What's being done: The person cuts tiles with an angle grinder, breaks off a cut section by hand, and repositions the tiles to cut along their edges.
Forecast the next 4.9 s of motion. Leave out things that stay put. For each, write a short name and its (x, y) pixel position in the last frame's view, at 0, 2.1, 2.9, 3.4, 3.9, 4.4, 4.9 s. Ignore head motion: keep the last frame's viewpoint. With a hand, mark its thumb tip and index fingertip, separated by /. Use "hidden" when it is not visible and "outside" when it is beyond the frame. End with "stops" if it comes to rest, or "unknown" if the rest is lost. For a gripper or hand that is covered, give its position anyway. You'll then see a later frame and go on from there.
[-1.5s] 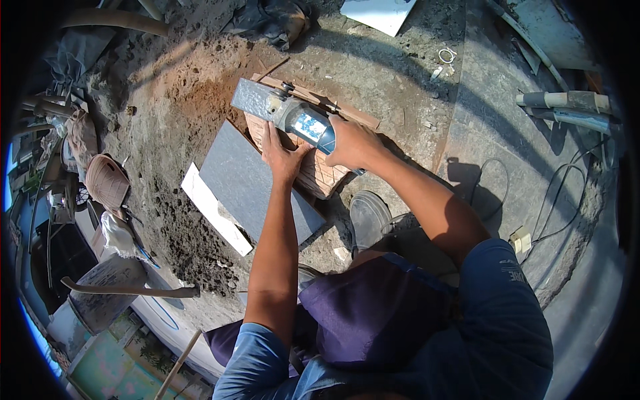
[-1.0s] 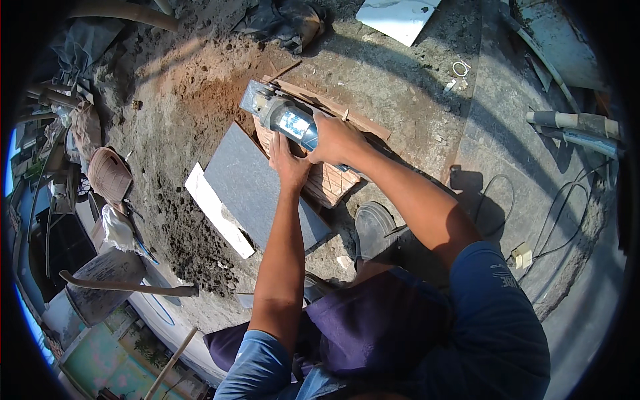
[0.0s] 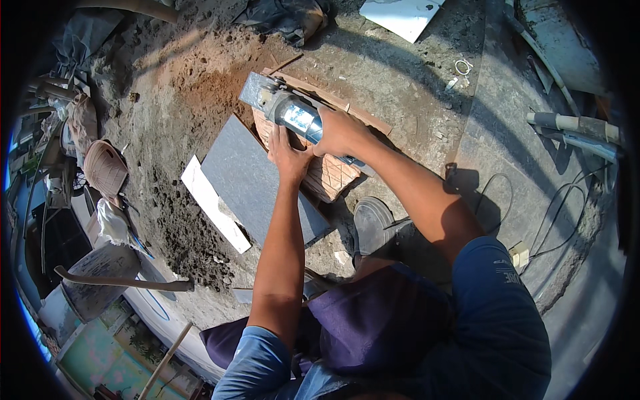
blue angle grinder: (296, 115) (331, 136) (343, 144) (350, 150) (359, 155) (365, 158) (367, 162)
narrow gray tile strip: (256, 93) (292, 108) (296, 110) (300, 113) (306, 114) stops
right hand: (318, 152)/(329, 122) (357, 174)/(362, 146) (368, 184)/(374, 148) (376, 189)/(380, 153) (383, 194)/(387, 160) (388, 198)/(393, 167) (392, 203)/(396, 162)

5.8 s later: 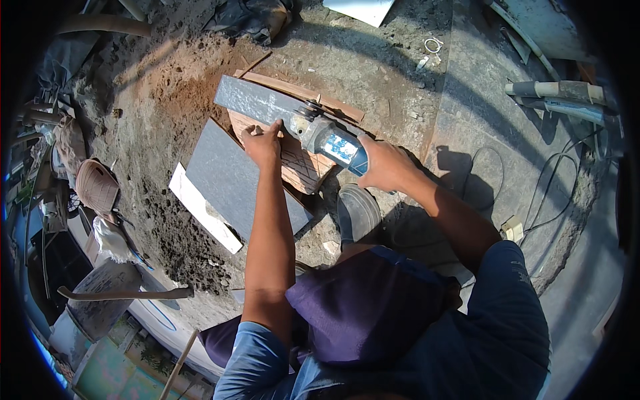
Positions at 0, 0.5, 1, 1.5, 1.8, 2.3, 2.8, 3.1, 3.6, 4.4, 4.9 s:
blue angle grinder: (334, 144) (337, 144) (343, 149) (352, 154) (356, 156) (363, 159) (370, 164) (376, 166) (418, 149) (408, 162) (405, 161)
narrow gray tile strip: (280, 109) (283, 108) (282, 109) (284, 110) (285, 110) (285, 112) (286, 113) (288, 113) (273, 113) (227, 126) (225, 124)
left hand: (279, 121)/(255, 129) (285, 116)/(276, 128) (285, 115)/(275, 127) (284, 116)/(274, 127) (284, 116)/(275, 127) (284, 117)/(272, 127) (284, 117)/(272, 128) (283, 116)/(273, 127) (353, 150)/(334, 119) (249, 144)/(238, 123) (241, 144)/(233, 122)
right hand: (366, 179)/(367, 146) (366, 179)/(367, 147) (372, 184)/(374, 152) (380, 191)/(380, 148) (383, 193)/(384, 150) (391, 196)/(390, 154) (396, 199)/(395, 160) (402, 201)/(402, 162) (426, 204)/(435, 165) (412, 218)/(417, 179) (409, 218)/(414, 177)

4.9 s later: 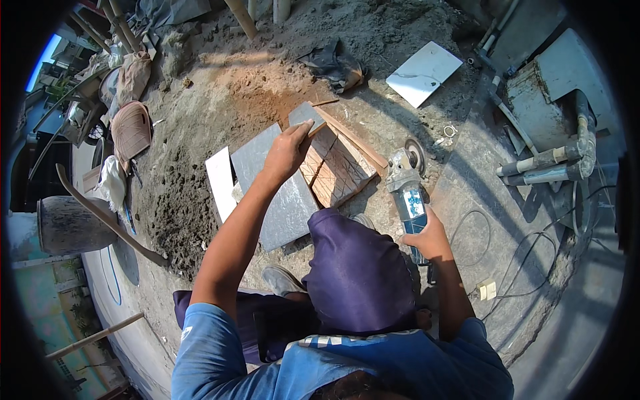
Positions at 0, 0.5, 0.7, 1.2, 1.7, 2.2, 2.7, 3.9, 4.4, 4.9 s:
blue angle grinder: (410, 195) (413, 187) (411, 177) (407, 162) (393, 165) (391, 166) (401, 164) (377, 109) (314, 105) (312, 105)
narrow gray tile strip: (304, 121) (189, 121) (164, 178) (215, 224) (224, 226) stops
large gray tile: (277, 191) (277, 191) (277, 191) (277, 191) (277, 191) (282, 189) (279, 180) (320, 141) (326, 140) (326, 140)
left hand: (310, 137)/(311, 121) (159, 138)/(160, 126) (157, 194)/(154, 184) (230, 254)/(227, 245) (254, 255)/(251, 252) (266, 212)/(270, 229) (259, 208)/(270, 221) (338, 152)/(331, 161) (322, 107)/(296, 106) (318, 106)/(293, 107)
right hand: (403, 238)/(414, 211) (407, 234)/(414, 208) (406, 219)/(417, 197) (404, 203)/(411, 182) (390, 207)/(401, 185) (385, 208)/(394, 184) (394, 206)/(402, 182) (376, 146)/(390, 120) (326, 130)/(336, 112) (321, 129)/(330, 115)

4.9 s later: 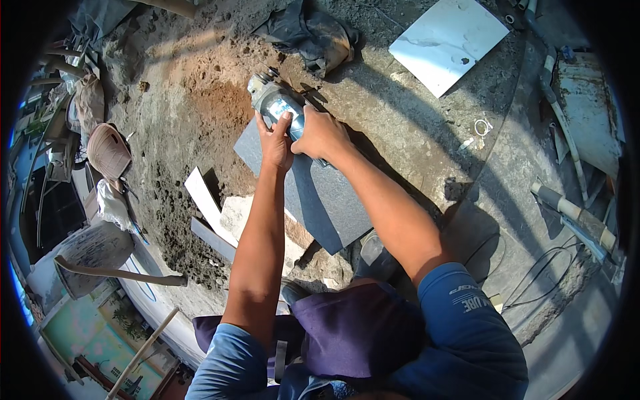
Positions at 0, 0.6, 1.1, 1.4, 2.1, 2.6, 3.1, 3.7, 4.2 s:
blue angle grinder: (280, 109) (280, 108) (281, 110) (285, 113) (293, 119) (299, 123) (307, 130) (304, 129) (309, 134)
left hand: (288, 112)/(259, 108) (287, 111)/(261, 105) (289, 111)/(260, 108) (292, 113)/(270, 108) (302, 123)/(270, 118) (309, 128)/(276, 123) (316, 136)/(284, 129) (313, 134)/(278, 127) (319, 139)/(286, 129)
right hand: (299, 148)/(310, 118) (298, 147)/(309, 119) (300, 148)/(310, 121) (304, 151)/(314, 123) (312, 161)/(323, 132) (317, 167)/(329, 139) unknown

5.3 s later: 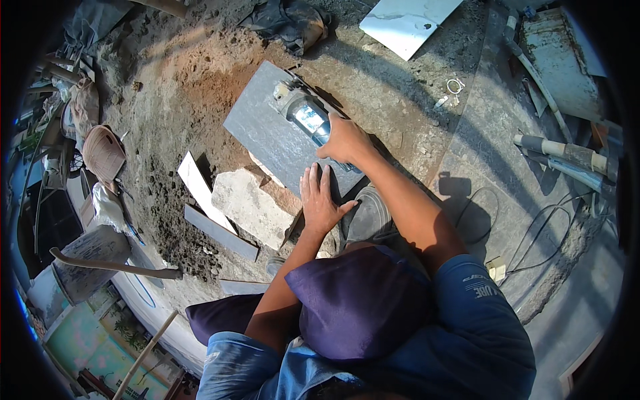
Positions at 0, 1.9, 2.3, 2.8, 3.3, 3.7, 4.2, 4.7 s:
blue angle grinder: (309, 116) (333, 138) (338, 142) (331, 132) (328, 133) (333, 138) (339, 143) (344, 148)
right hand: (323, 153)/(335, 124) (350, 179)/(361, 140) (354, 184)/(365, 144) (349, 172)/(359, 136) (347, 172)/(356, 140) (352, 178)/(361, 143) (357, 182)/(366, 149) (362, 185)/(371, 153)

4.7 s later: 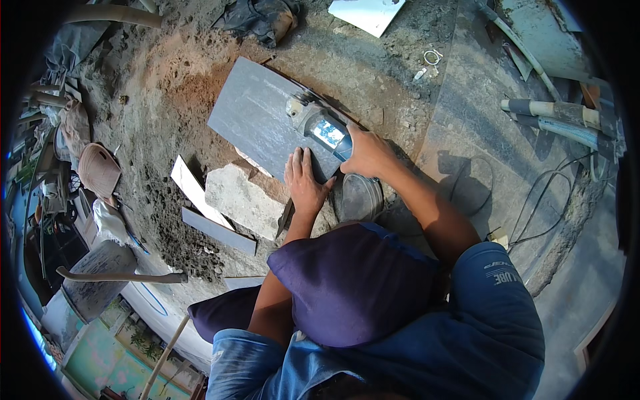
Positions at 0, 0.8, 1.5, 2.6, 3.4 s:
blue angle grinder: (325, 131) (333, 137) (341, 143) (355, 155) (366, 163)
right hand: (346, 165)/(353, 133) (356, 174)/(362, 138) (362, 181)/(370, 149) (376, 191)/(381, 153) (383, 199)/(391, 168)

